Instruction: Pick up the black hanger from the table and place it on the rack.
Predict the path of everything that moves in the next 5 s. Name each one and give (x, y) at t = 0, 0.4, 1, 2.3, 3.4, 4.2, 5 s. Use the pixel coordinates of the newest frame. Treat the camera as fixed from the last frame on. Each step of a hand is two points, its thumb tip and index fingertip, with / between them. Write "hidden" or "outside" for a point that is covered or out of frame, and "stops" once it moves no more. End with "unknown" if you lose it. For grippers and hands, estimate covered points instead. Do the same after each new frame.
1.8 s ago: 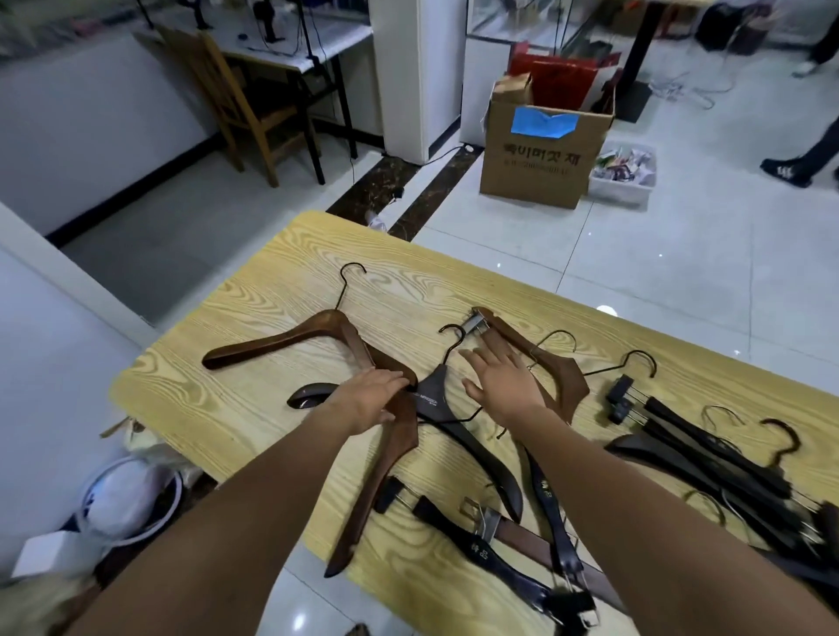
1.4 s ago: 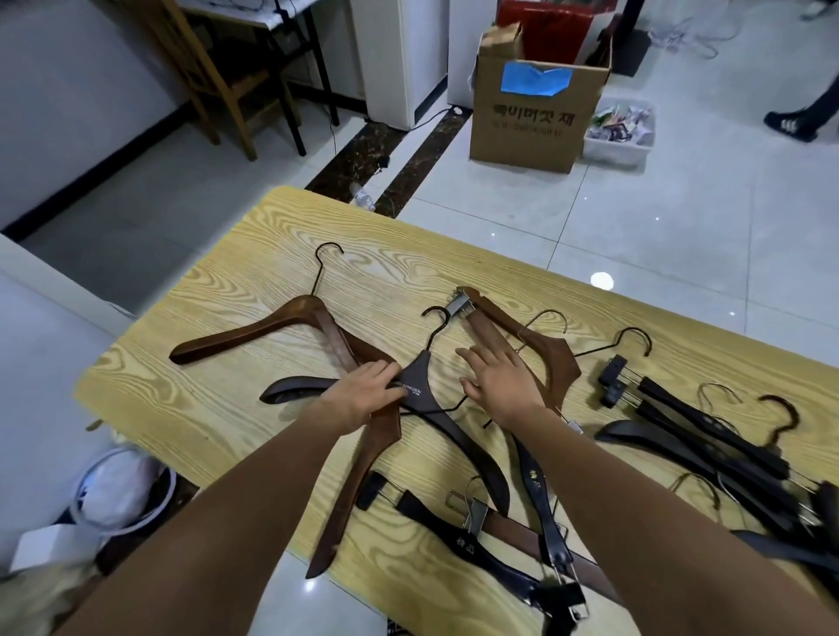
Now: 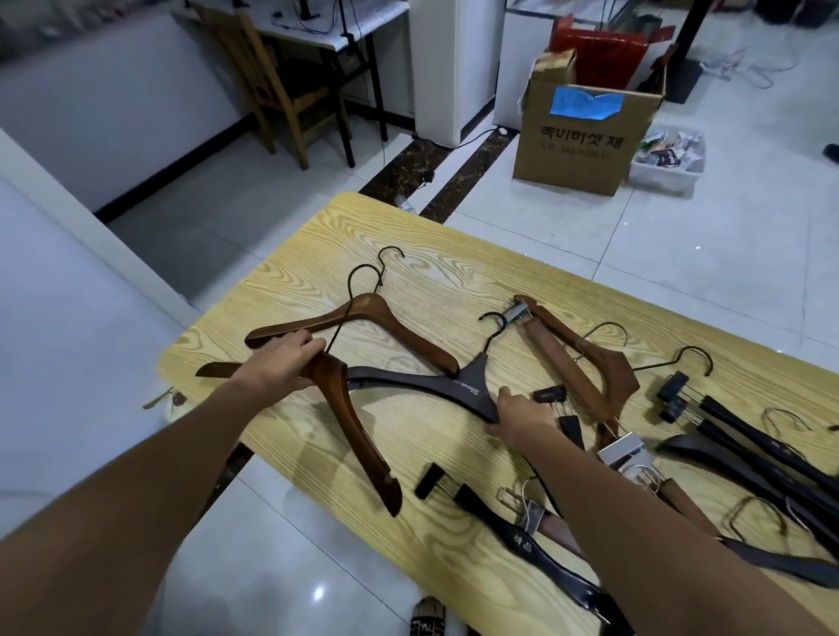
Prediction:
notched wooden hanger: (328, 372) (340, 359) (346, 349) (357, 353) stops
black suit hanger: (469, 386) (470, 380) (472, 360) (507, 364) (489, 371) (459, 372) (453, 371)
black clip hanger with gold lettering: (522, 542) (522, 542) (522, 542) (522, 542) (522, 542) (522, 542) (606, 544)
left hand: (315, 378)/(323, 347) (327, 368)/(333, 339) (332, 354)/(341, 320) (505, 375)/(523, 327) (512, 405)/(515, 362) (483, 402)/(477, 364) (476, 402)/(469, 364)
right hand: (488, 424)/(505, 401) (519, 419)/(512, 399) (514, 387)/(516, 380) (541, 388)/(549, 377) (662, 425)/(644, 410) (636, 443)/(639, 433) (553, 519)/(556, 504)

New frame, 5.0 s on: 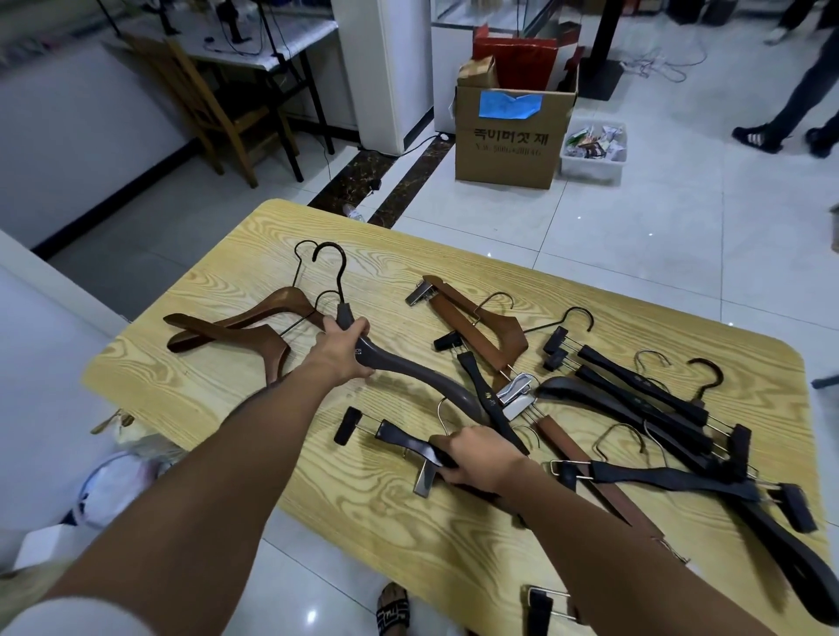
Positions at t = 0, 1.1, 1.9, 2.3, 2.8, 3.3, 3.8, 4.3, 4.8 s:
black suit hanger: (357, 348) (364, 354) (369, 352) (378, 337) (362, 323) (377, 316) (378, 317) (359, 326) (348, 358)
black clip hanger with gold lettering: (443, 458) (457, 435) (465, 441) (459, 453) (446, 471) stops
left hand: (371, 370)/(363, 337) (389, 372)/(372, 345) (390, 372)/(382, 341) (401, 357)/(389, 324) (389, 344)/(367, 315) (381, 343)/(383, 286) (375, 343)/(364, 304) (358, 353)/(343, 322) (354, 384)/(340, 353)
right hand: (437, 461)/(444, 450) (455, 444)/(453, 422) (461, 453)/(458, 428) (458, 459)/(453, 437) (452, 473)/(438, 441) (500, 426)/(493, 411) (558, 394)/(561, 392) (554, 382)/(553, 386) (561, 415)/(554, 408)

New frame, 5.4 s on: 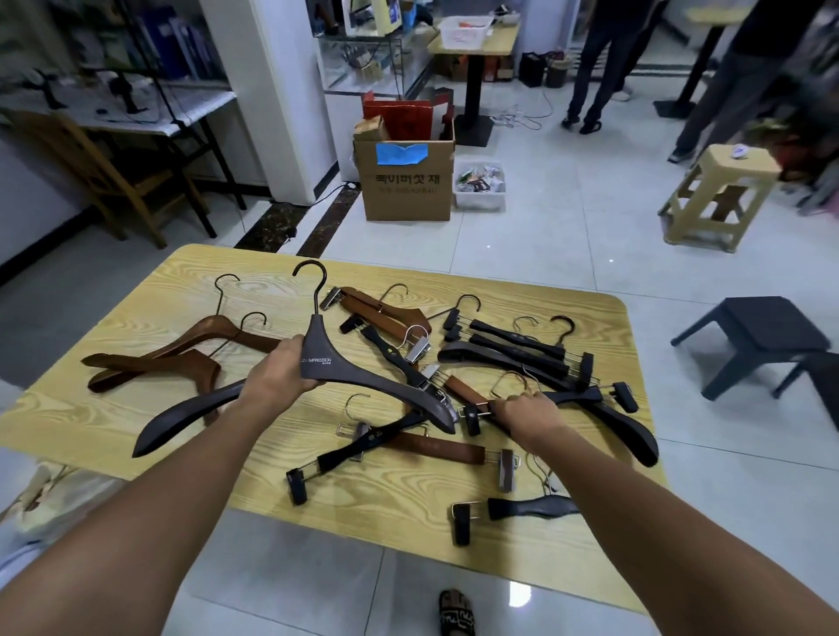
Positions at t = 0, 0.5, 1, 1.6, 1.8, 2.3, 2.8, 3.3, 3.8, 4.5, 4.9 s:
black suit hanger: (317, 355) (342, 345) (385, 335) (386, 318) (373, 303) (308, 324) (332, 314) (381, 311) (390, 319) (385, 307) (388, 305)
dark gray clip hanger: (548, 399) (551, 394) (551, 389) (534, 361) (509, 354) (410, 397) (401, 408) stops
black clip hanger: (516, 354) (516, 354) (516, 354) (498, 353) (485, 348) (390, 386) (381, 392) stops
black clip hanger: (518, 340) (518, 340) (518, 340) (518, 340) (518, 340) (518, 340) (518, 340) (518, 340) (521, 334) (488, 303) (490, 314)
left hand: (324, 378)/(312, 355) (349, 368)/(339, 345) (391, 352)/(383, 334) (395, 336)/(384, 317) (383, 320)/(373, 301) (321, 345)/(310, 319) (346, 333)/(335, 312) (392, 330)/(383, 307) (403, 336)/(391, 316) (394, 324)/(384, 302) (397, 323)/(387, 301)
right hand: (516, 413)/(497, 401) (561, 399)/(543, 376) (549, 400)/(546, 346) (534, 373)/(532, 348) (508, 366)/(507, 337) (437, 397)/(426, 377) (449, 372)/(459, 349) (582, 378)/(582, 359) (566, 366)/(581, 334) (543, 314)/(537, 292) (533, 340)/(546, 312)

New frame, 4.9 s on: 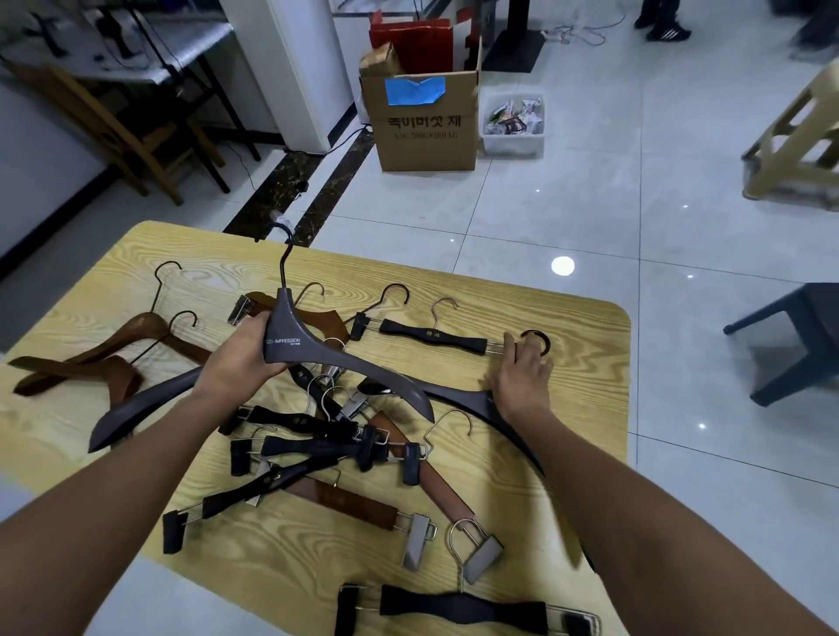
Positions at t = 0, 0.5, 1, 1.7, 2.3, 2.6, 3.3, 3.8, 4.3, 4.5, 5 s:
black suit hanger: (285, 336) (310, 323) (294, 309) outside outside hidden hidden hidden hidden hidden hidden
black suit hanger: (490, 405) (504, 411) (527, 392) (206, 342) outside outside hidden hidden hidden hidden hidden
left hand: (295, 358)/(285, 330) (310, 347)/(309, 323) (294, 338)/(289, 311) outside unknown
right hand: (488, 373)/(512, 335) (508, 438)/(539, 428) (545, 406)/(567, 398) (261, 341)/(299, 320) outside outside unknown

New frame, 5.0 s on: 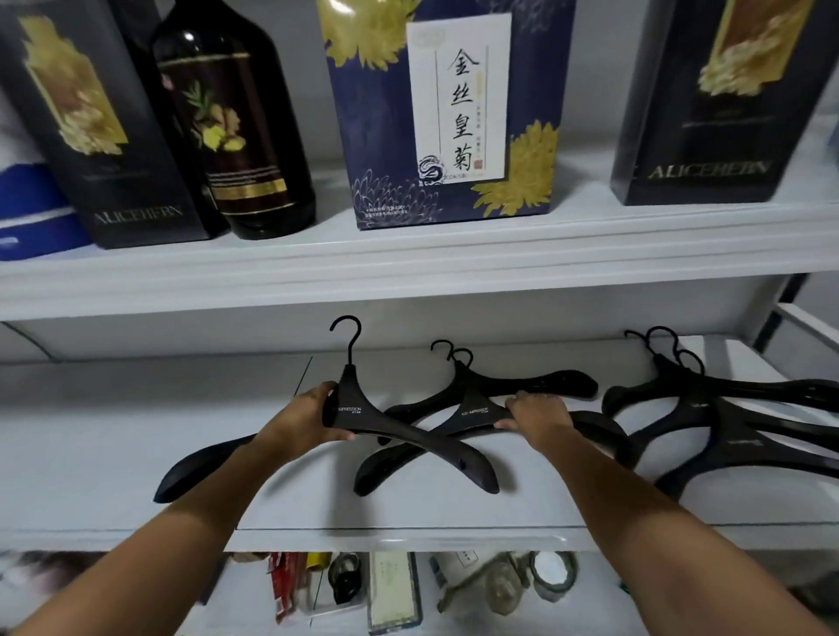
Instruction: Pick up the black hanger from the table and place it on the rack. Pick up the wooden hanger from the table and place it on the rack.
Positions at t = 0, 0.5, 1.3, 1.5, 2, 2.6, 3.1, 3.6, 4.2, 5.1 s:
black suit hanger: (349, 407) (383, 413) (467, 446) (479, 441) (484, 438) (475, 439) (474, 437) (481, 448) (481, 448) hidden
left hand: (354, 438)/(342, 390) (388, 443)/(370, 394) (481, 468)/(449, 434) (493, 463)/(460, 427) (482, 430)/(436, 390) (462, 423)/(422, 391) unknown
right hand: (495, 418)/(511, 400) (497, 420)/(514, 408) (538, 412)/(546, 398) (520, 429)/(529, 397) (513, 461)/(519, 384) (508, 466)/(527, 403) (502, 451)/(519, 400) (551, 403)/(553, 370) outside unknown

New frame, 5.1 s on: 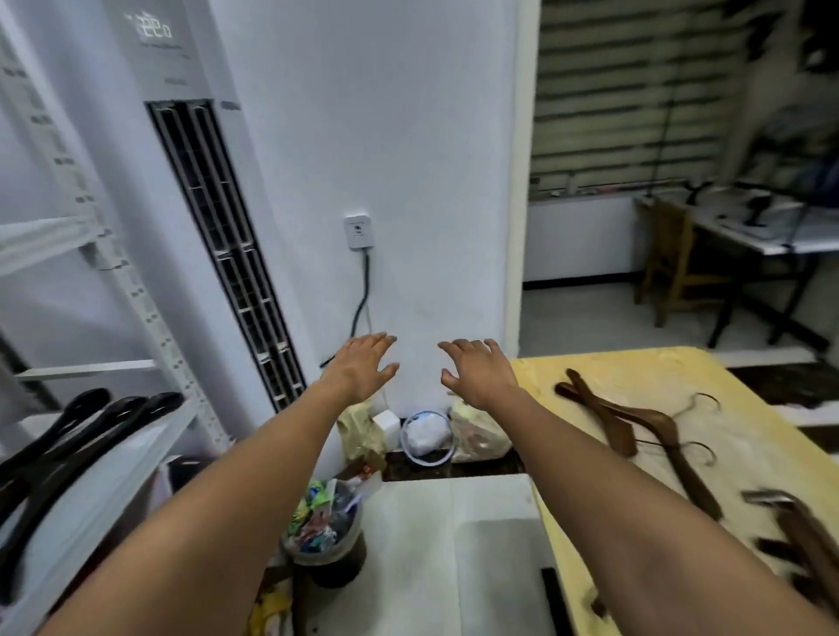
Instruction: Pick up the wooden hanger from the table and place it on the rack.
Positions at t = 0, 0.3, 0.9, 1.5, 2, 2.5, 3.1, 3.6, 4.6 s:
notched wooden hanger: (619, 430) (619, 430) (619, 430) (619, 430) (619, 355) (619, 364) (600, 357) (588, 343) (578, 309)
wide wooden hanger: (661, 425) (661, 425) (661, 425) (661, 425) (661, 425) (647, 422) (647, 427) (650, 427) (615, 372)
left hand: (396, 360)/(393, 331) (503, 375)/(502, 346) (606, 398)/(616, 376) (598, 417)/(611, 400) (596, 426)/(611, 411) (600, 425)/(603, 414) (579, 413)/(580, 404) (566, 403)/(566, 394) (522, 368)/(513, 354)
right hand: (445, 367)/(442, 340) (552, 390)/(551, 365) (668, 423)/(675, 405) (653, 434)/(663, 424) (653, 441)/(662, 433) (675, 457)/(680, 452) (649, 453)/(671, 454) (659, 451)/(674, 448) (648, 391)/(673, 405)

